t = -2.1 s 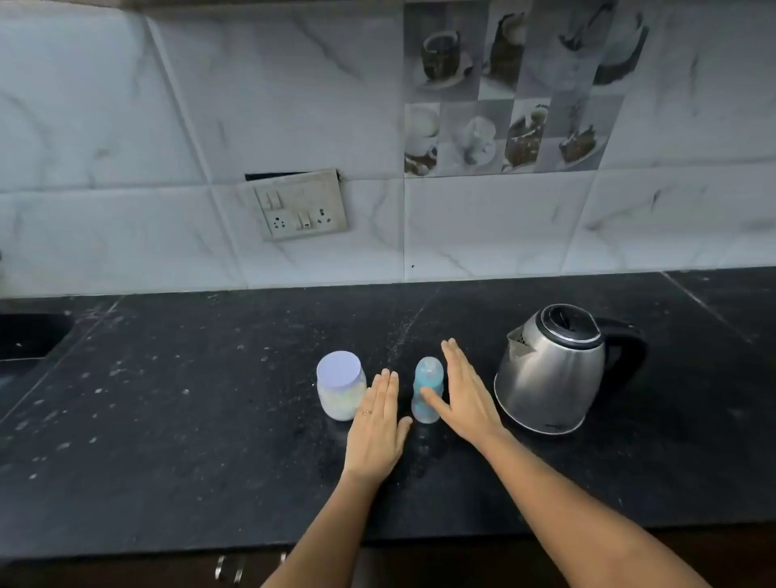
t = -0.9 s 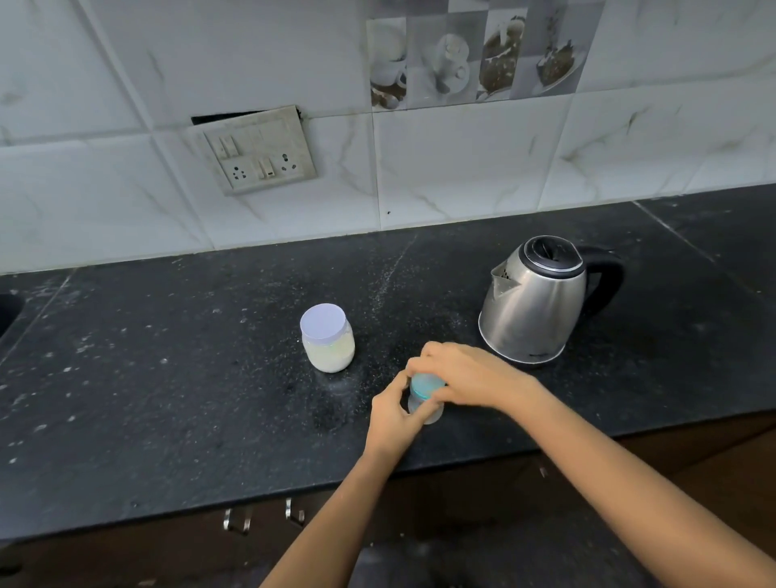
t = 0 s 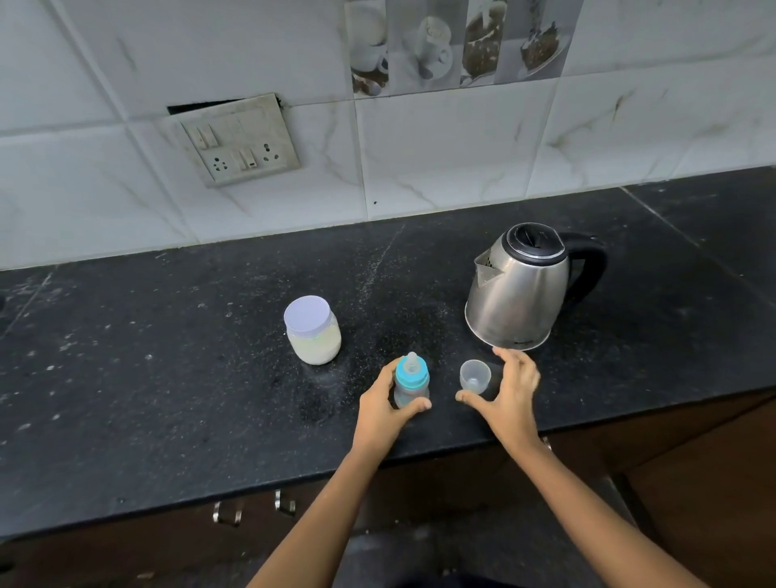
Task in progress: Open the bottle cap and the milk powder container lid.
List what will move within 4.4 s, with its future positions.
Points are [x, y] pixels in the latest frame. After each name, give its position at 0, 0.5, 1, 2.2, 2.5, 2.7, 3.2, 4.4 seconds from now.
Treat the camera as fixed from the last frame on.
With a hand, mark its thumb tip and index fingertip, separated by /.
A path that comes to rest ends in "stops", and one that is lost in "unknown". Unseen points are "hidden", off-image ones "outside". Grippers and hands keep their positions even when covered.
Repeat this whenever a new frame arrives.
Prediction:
blue bottle ring with nipple: [412, 371] [412, 369] [412, 370] [483, 369] [475, 370] [479, 370] [482, 378] hidden
left hand: [428, 402]/[408, 360] [422, 400]/[411, 364] [424, 401]/[412, 362] [422, 409]/[408, 366] [420, 410]/[398, 366] [410, 415]/[380, 369] [409, 416]/[383, 371] [318, 389]/[283, 361]
right hand: [456, 395]/[491, 355] [396, 386]/[419, 366] [422, 385]/[421, 355] [482, 388]/[461, 349] [471, 387]/[456, 348] [478, 386]/[460, 348] [482, 399]/[468, 367] [298, 337]/[299, 290]

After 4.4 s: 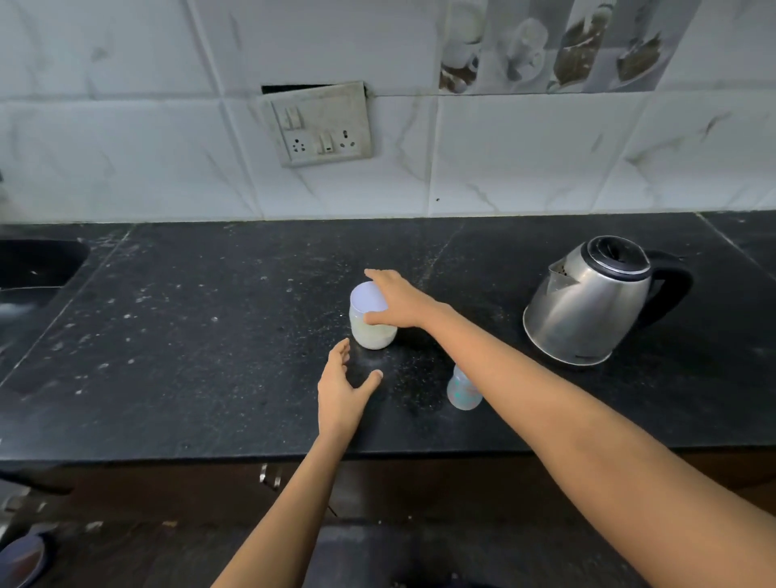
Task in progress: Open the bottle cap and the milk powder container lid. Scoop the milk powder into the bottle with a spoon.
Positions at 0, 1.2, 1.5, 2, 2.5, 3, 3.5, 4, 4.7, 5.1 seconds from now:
milk powder jar: [372, 327] [363, 382] [363, 378] [368, 369] [370, 367] [367, 371] stops
round lavender lid: [367, 298] [356, 362] [360, 357] [403, 312] [409, 328] [417, 327] stops
left hand: [380, 371]/[348, 340] [385, 392]/[367, 351] [383, 394]/[361, 345] [388, 387]/[351, 334] [388, 382]/[361, 342] stops
right hand: [366, 319]/[369, 274] [367, 387]/[355, 380] [360, 381]/[359, 337] [402, 336]/[406, 294] [398, 328]/[397, 298] [375, 339]/[375, 335] [364, 343]/[381, 355] [356, 346]/[373, 354] [360, 346]/[368, 352] [367, 337]/[387, 355]

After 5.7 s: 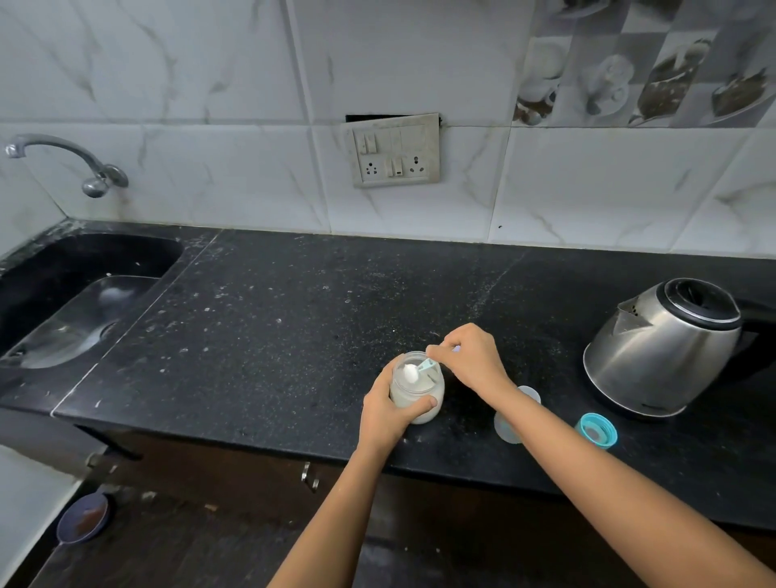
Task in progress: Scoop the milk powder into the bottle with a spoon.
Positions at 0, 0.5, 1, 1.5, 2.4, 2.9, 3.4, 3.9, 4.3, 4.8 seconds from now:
small mint green scoop: [420, 369] [426, 365] [504, 335] [546, 389] [534, 401] [529, 399] [533, 398] [533, 358] [421, 371] [420, 380]
left hand: [434, 400]/[412, 358] [435, 401]/[413, 359] [470, 391]/[421, 326] [534, 446]/[498, 377] [535, 431]/[536, 392] [534, 431]/[538, 394] [535, 433]/[538, 394] [525, 444]/[500, 384] [499, 452]/[472, 398] [499, 444]/[474, 388]
right hand: [432, 350]/[457, 367] [442, 350]/[456, 370] [528, 325]/[525, 335] [568, 374]/[567, 385] [543, 395]/[549, 399] [549, 411]/[542, 411] [550, 391]/[542, 391] [575, 353]/[569, 343] [435, 353]/[434, 352] [517, 316]/[512, 309]

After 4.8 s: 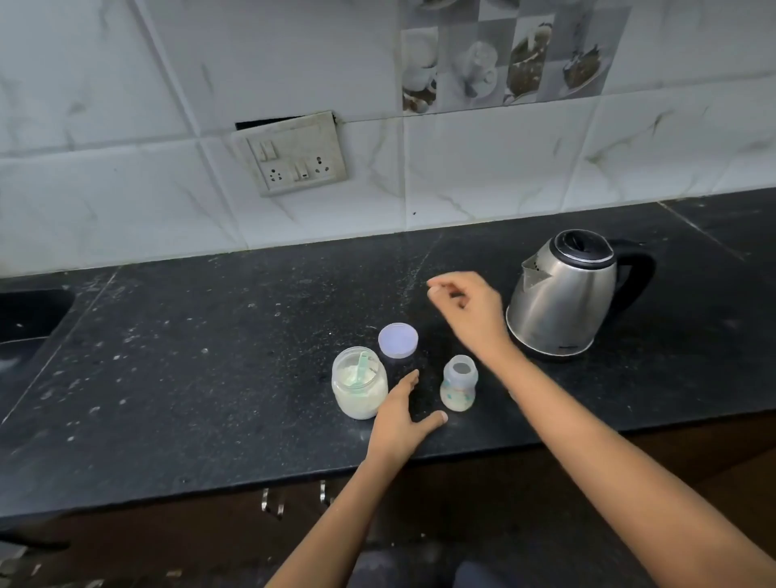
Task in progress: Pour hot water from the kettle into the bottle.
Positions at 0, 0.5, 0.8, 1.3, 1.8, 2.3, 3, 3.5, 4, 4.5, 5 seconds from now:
clear baby bottle: [458, 384] [459, 381] [460, 373] [461, 357] [472, 350] stops
steel electric kettle: [564, 293] [564, 293] [565, 293] [580, 299] [588, 299] [575, 294] [570, 288] [576, 280] stops
left hand: [446, 415]/[414, 370] [478, 398]/[459, 362] [475, 386]/[460, 357] [479, 367]/[463, 340] [489, 364]/[477, 333] [494, 364]/[477, 334] stops
right hand: [435, 292]/[429, 287] [620, 244]/[623, 241] [635, 238]/[625, 257] [639, 236]/[648, 267] [576, 232]/[604, 243] [534, 243]/[568, 241] [503, 254]/[553, 231] [504, 246]/[551, 222] [507, 242]/[556, 217] [506, 242]/[560, 214] [497, 245]/[547, 217]

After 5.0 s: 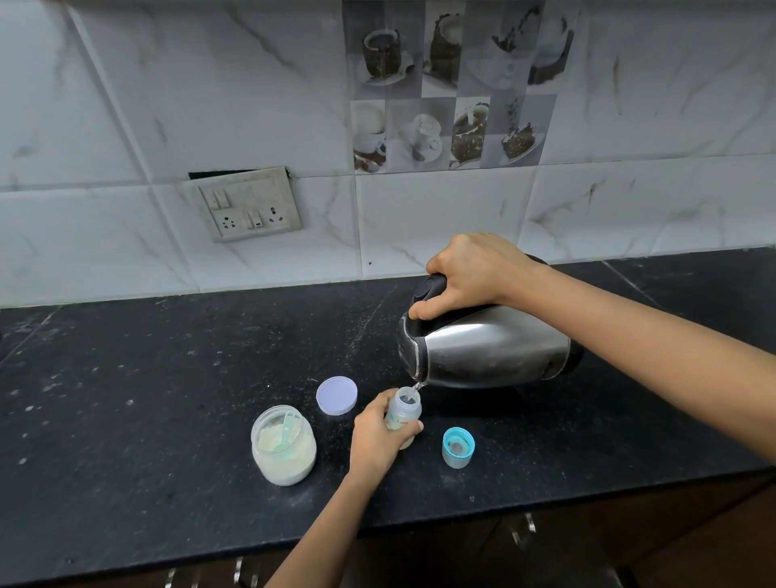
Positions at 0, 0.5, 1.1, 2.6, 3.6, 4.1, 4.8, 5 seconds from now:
steel electric kettle: [489, 344] [486, 342] [484, 343] [471, 350] [494, 365] [491, 356] [499, 348] [499, 348]
left hand: [420, 426]/[404, 392] [419, 427]/[401, 395] [418, 428]/[399, 396] [410, 433]/[394, 400] [410, 434]/[397, 403] [409, 435]/[396, 404] [410, 435]/[397, 402] [412, 445]/[382, 404]
right hand: [409, 310]/[459, 285] [404, 307]/[454, 280] [405, 306]/[456, 280] [398, 313]/[449, 291] [477, 288]/[512, 307] [541, 285]/[542, 316] [566, 316]/[565, 327] [516, 395]/[534, 382]

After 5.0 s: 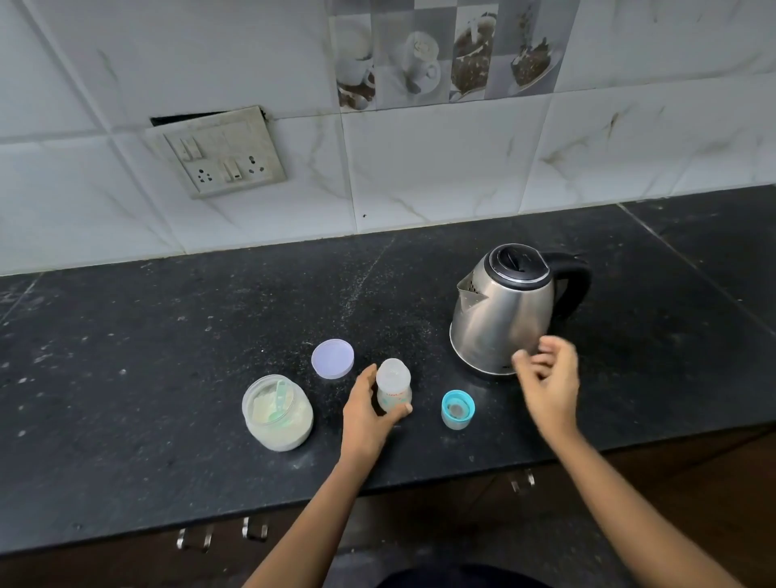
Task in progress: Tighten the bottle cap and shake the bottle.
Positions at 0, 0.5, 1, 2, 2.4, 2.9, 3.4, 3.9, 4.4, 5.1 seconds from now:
blue bottle ring with nipple: [457, 406] [454, 405] [457, 392] [390, 370] stops
left hand: [410, 409]/[378, 368] [435, 435]/[413, 408] [459, 429]/[445, 398] [407, 401]/[392, 368] stops
right hand: [519, 356]/[539, 342] [444, 425]/[451, 389] [448, 410]/[456, 378] [411, 384]/[378, 373] [372, 391]/[405, 360] [378, 386]/[390, 360] [403, 386]/[375, 366] [395, 388]/[376, 359] [393, 388]/[379, 357] [377, 388]/[397, 355]

